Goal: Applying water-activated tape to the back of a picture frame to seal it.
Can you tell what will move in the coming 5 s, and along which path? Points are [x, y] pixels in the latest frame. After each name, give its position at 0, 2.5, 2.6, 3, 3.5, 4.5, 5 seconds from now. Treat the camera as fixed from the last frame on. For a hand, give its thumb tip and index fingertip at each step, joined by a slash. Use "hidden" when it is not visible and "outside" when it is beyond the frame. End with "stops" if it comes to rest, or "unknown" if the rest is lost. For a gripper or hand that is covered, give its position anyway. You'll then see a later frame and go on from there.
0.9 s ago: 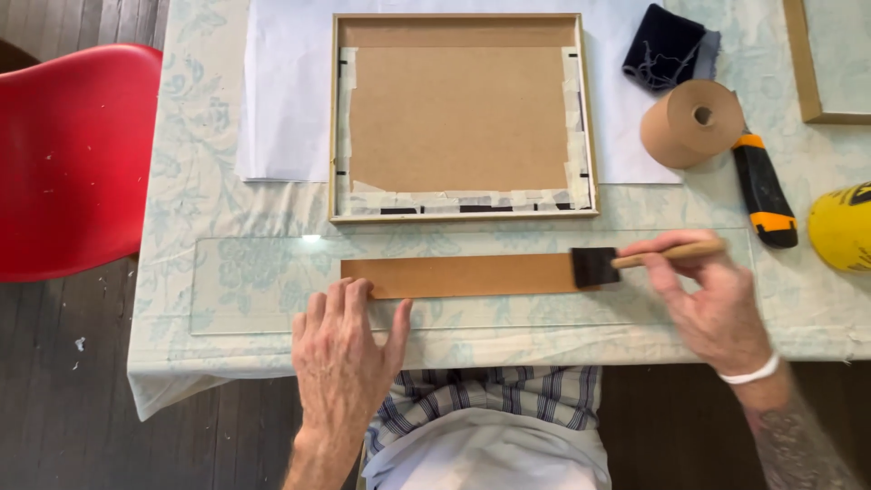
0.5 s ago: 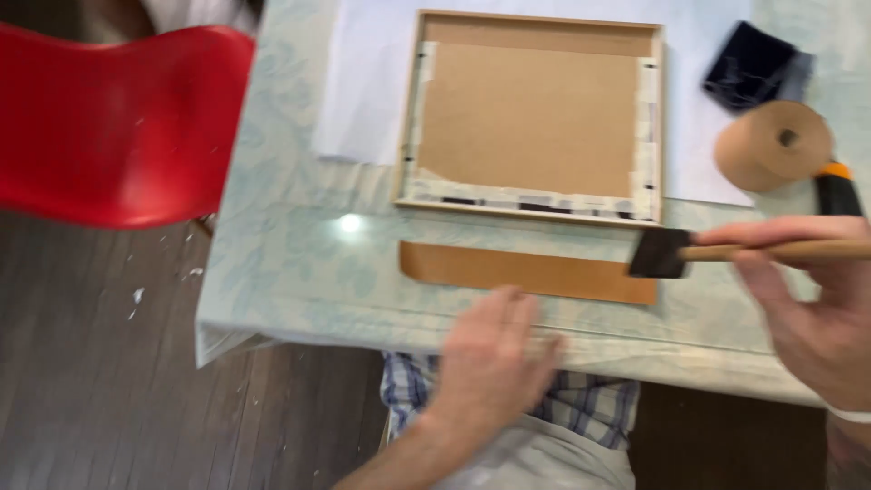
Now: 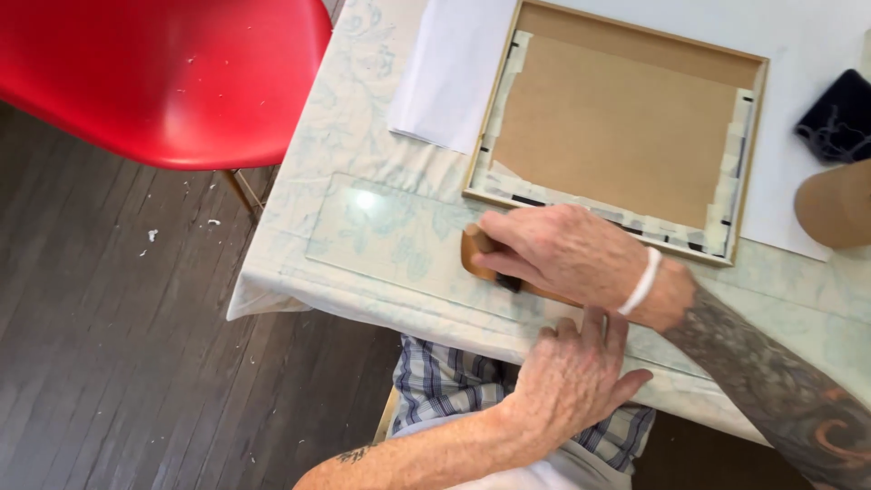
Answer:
foam brush with wooden handle: [509, 276] outside hidden hidden hidden hidden hidden
strip of brown paper tape: [558, 294] [664, 287] [679, 277] [735, 256] [704, 221] [798, 148] [741, 102]
left hand: [648, 376]/[604, 313] [633, 284]/[651, 246] [644, 280]/[664, 235] [706, 259]/[734, 207] [603, 228]/[580, 154] [609, 274]/[546, 178] [627, 218]/[596, 161]
right hand: [478, 261]/[501, 251] outside unknown

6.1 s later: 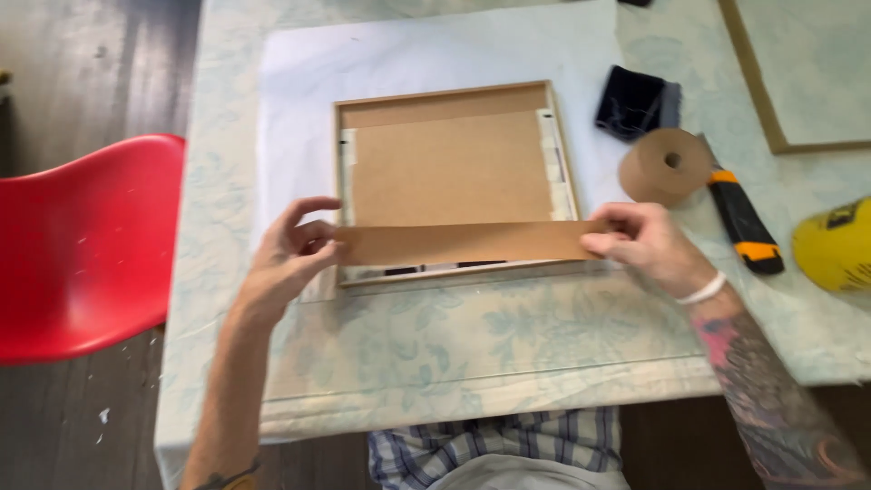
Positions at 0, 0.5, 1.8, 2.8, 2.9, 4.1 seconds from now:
strip of brown paper tape: [465, 244] [457, 257] stops
left hand: [338, 248]/[334, 203] [341, 270]/[339, 234] [348, 273]/[340, 237] [346, 272]/[338, 237] [345, 272]/[337, 237] [343, 278]/[335, 240]
right hand: [583, 243]/[581, 235] [572, 248]/[572, 247] [573, 253]/[575, 252] [590, 247]/[601, 229] stops

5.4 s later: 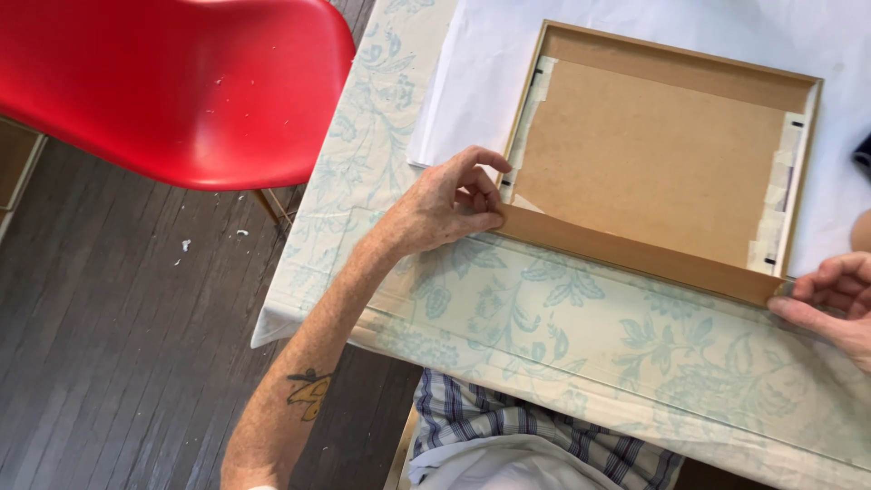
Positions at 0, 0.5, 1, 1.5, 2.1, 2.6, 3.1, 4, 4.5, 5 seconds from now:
strip of brown paper tape: [637, 256] [626, 258] [629, 255] [629, 257] [625, 255] [644, 263] [626, 251] [628, 250] [627, 251] [611, 252]
left hand: [498, 220]/[508, 178] [495, 226]/[511, 186] [490, 220]/[505, 188] [490, 221]/[506, 184] [490, 225]/[492, 193] [502, 277]/[493, 233] [515, 274]/[497, 223] [553, 281]/[552, 237] [560, 282]/[546, 236] [647, 314]/[650, 275]
right hand: [781, 311]/[821, 280] [771, 310]/[808, 289] [770, 304]/[812, 286] [770, 305]/[811, 286] [769, 306]/[808, 286] [799, 318]/[833, 295] unknown

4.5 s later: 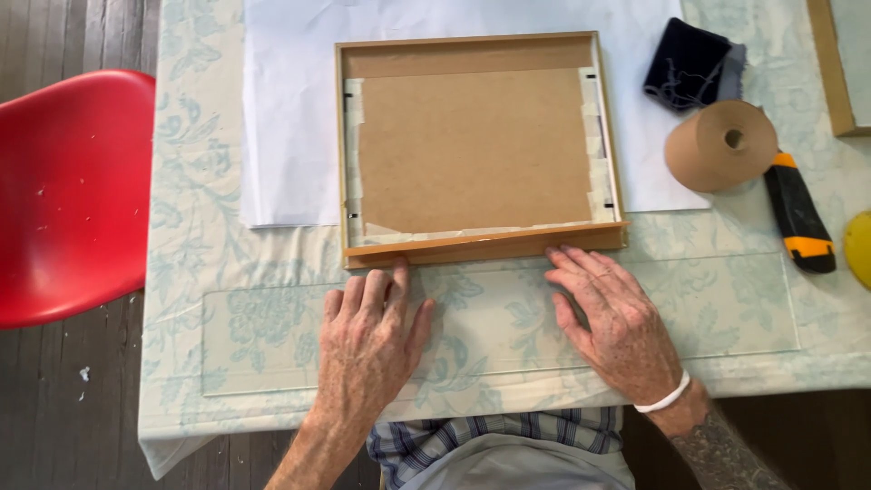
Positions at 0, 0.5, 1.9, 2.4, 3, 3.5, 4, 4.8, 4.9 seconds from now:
strip of brown paper tape: [486, 246] [476, 250] [497, 281] [497, 281] [497, 281] [476, 262] [427, 265] [412, 275] [415, 274]
left hand: [430, 301]/[400, 263] [523, 298]/[512, 262] [573, 444]/[563, 285] unknown
right hand: [557, 295]/[548, 273] [615, 286]/[619, 268] unknown

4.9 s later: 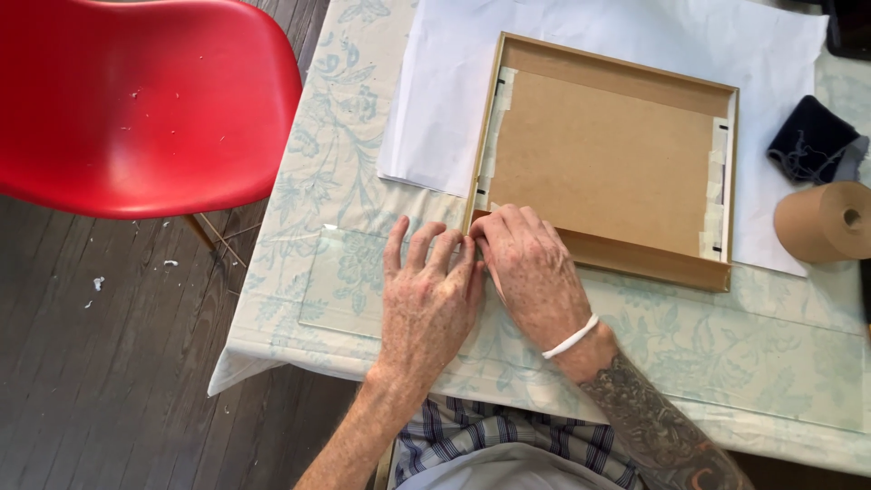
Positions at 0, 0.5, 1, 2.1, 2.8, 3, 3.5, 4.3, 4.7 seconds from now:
strip of brown paper tape: [599, 253] [629, 252] [635, 253] [600, 241] [624, 248] [619, 249] [617, 257] [605, 254] [622, 257]
left hand: [477, 264]/[472, 242] [487, 265]/[478, 240] [493, 246]/[483, 248] [486, 241]/[471, 252] [481, 248]/[482, 244] [482, 253]/[482, 243] [485, 250]/[481, 250] [476, 253]/[472, 245] [472, 254]/[470, 247]
right hand: [483, 249]/[480, 243] [508, 247]/[509, 247] [656, 282]/[656, 277] [553, 258]/[549, 255] [549, 266]/[556, 259] [625, 289]/[632, 275] [700, 300]/[709, 296] [545, 273]/[549, 263] [518, 271]/[524, 259]

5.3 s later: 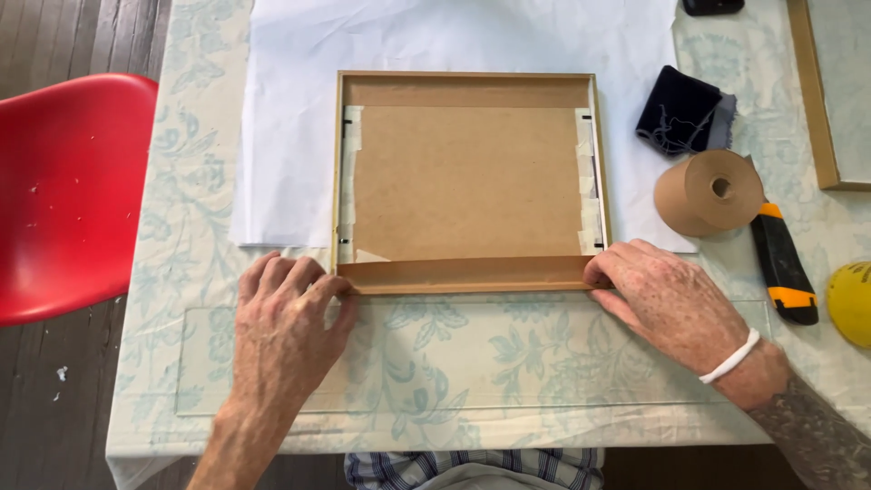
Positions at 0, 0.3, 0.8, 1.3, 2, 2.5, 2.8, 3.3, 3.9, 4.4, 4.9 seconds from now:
strip of brown paper tape: [470, 275] [464, 275] [448, 271] [477, 270] [479, 272] [467, 274] [467, 274] [475, 273] stops
folded dark velvet cloth: [685, 113] [685, 113] [685, 113] [685, 113] [685, 113] [685, 113] [685, 113] [684, 117] [716, 242] [572, 319] [665, 258]
left hand: [350, 291]/[342, 293] [350, 290]/[342, 292] [347, 293]/[340, 293] [346, 294]/[337, 292] [349, 299]/[334, 285] [349, 298]/[338, 288] [351, 297]/[338, 291] [366, 318]/[363, 283] [501, 353]/[479, 302] [589, 368]/[569, 342] [523, 380]/[508, 327]
right hand: [596, 293]/[601, 285] [582, 296]/[584, 287] [468, 297]/[473, 287] [407, 297]/[410, 287] [377, 294]/[367, 281] [587, 296]/[583, 286] [603, 290]/[583, 291] [679, 97]/[685, 67] [779, 182]/[697, 166] [621, 356]/[577, 311] [659, 278]/[625, 251]

